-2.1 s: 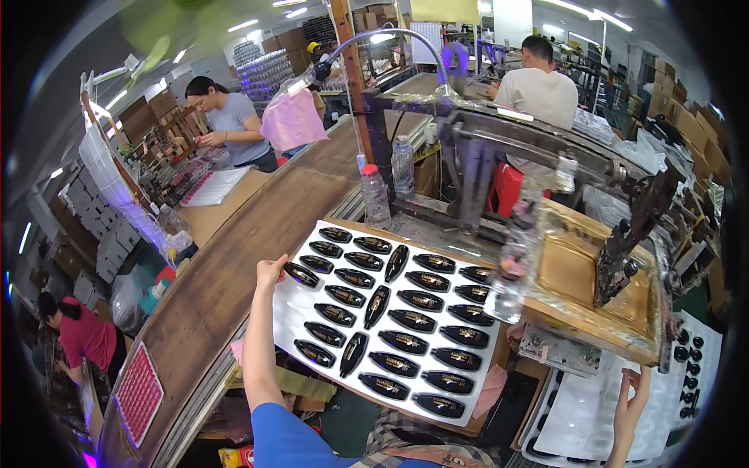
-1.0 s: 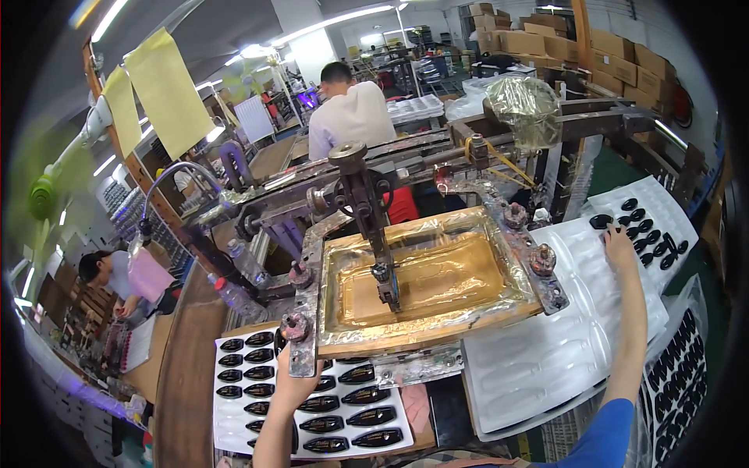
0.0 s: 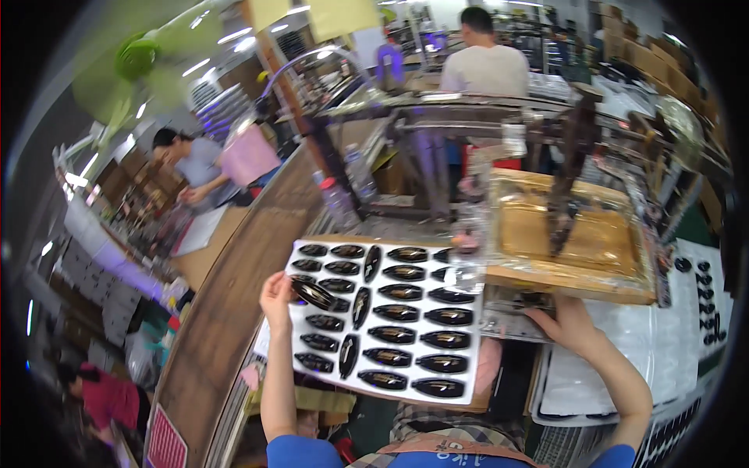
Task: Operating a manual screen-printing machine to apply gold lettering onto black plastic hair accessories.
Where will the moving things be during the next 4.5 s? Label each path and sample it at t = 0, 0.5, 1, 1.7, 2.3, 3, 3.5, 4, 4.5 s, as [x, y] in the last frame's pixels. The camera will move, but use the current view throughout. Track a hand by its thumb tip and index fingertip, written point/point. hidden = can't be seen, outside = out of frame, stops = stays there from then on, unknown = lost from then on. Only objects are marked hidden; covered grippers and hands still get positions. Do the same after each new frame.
black oval plastic piece: [314, 294] [285, 315] stops
black oval plastic piece: hidden hidden hidden hidden [421, 292] [270, 323] [271, 329] [280, 330] [280, 332]
black oval plastic piece: [682, 264] [681, 266] [680, 267] [655, 262] [613, 275] [529, 294] stops
left hand: [286, 282]/[284, 276] [268, 306]/[267, 307] [352, 283]/[351, 270] [496, 225]/[499, 208] [406, 254]/[413, 242] [257, 301]/[258, 305] [260, 313]/[260, 322] [272, 315]/[265, 328] [263, 314]/[262, 329]
right hand: [534, 311]/[542, 287] [647, 293]/[652, 274] [677, 268]/[692, 260] [650, 273]/[655, 258] [526, 303]/[529, 283] [535, 312]/[549, 276] [529, 316]/[546, 274] [530, 313]/[548, 275] [527, 314]/[548, 281]

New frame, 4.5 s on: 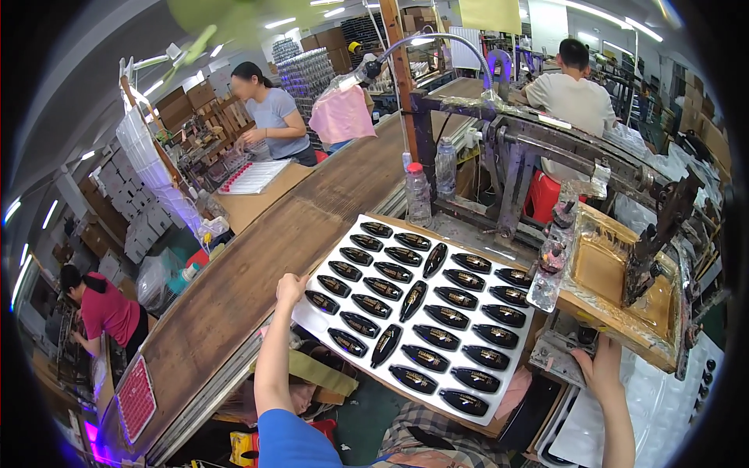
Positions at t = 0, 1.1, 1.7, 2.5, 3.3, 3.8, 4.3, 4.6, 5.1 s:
black oval plastic piece: [588, 335] hidden hidden hidden [501, 415] [497, 416] [488, 412] [483, 408] [467, 400]
left hand: [307, 277]/[301, 291] [502, 341]/[509, 338] [542, 303]/[545, 296] [576, 258]/[578, 251] [464, 408]/[463, 395] [459, 412]/[457, 399] [453, 405]/[450, 394] [444, 400]/[442, 389] [427, 386]/[427, 377]
right hand: [573, 354]/[598, 328] [621, 391]/[644, 366] [601, 434]/[613, 414] [585, 429]/[587, 418] [530, 430]/[547, 406] [527, 431]/[542, 404] [518, 428]/[531, 403] [512, 424]/[525, 399] [492, 419]/[507, 395]

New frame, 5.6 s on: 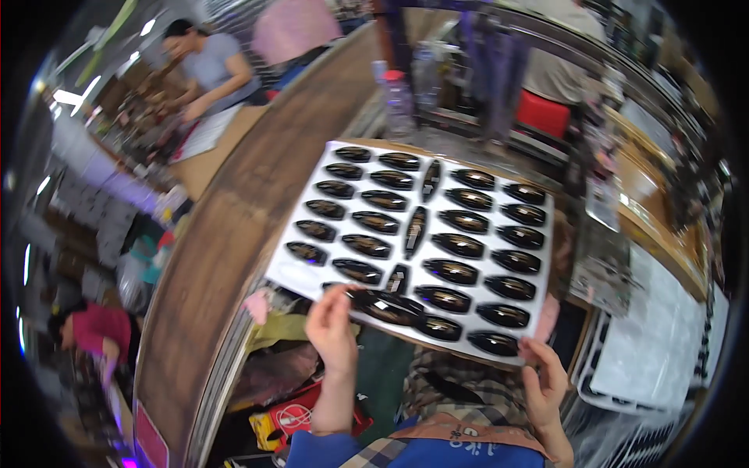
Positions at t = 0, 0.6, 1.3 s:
black oval plastic piece: [386, 307] [303, 276] [298, 273]
left hand: [344, 300]/[341, 287] [276, 269]/[276, 265] [267, 269]/[280, 261]
right hand: [524, 370]/[529, 345] [528, 380]/[538, 361] [531, 353]/[523, 345]

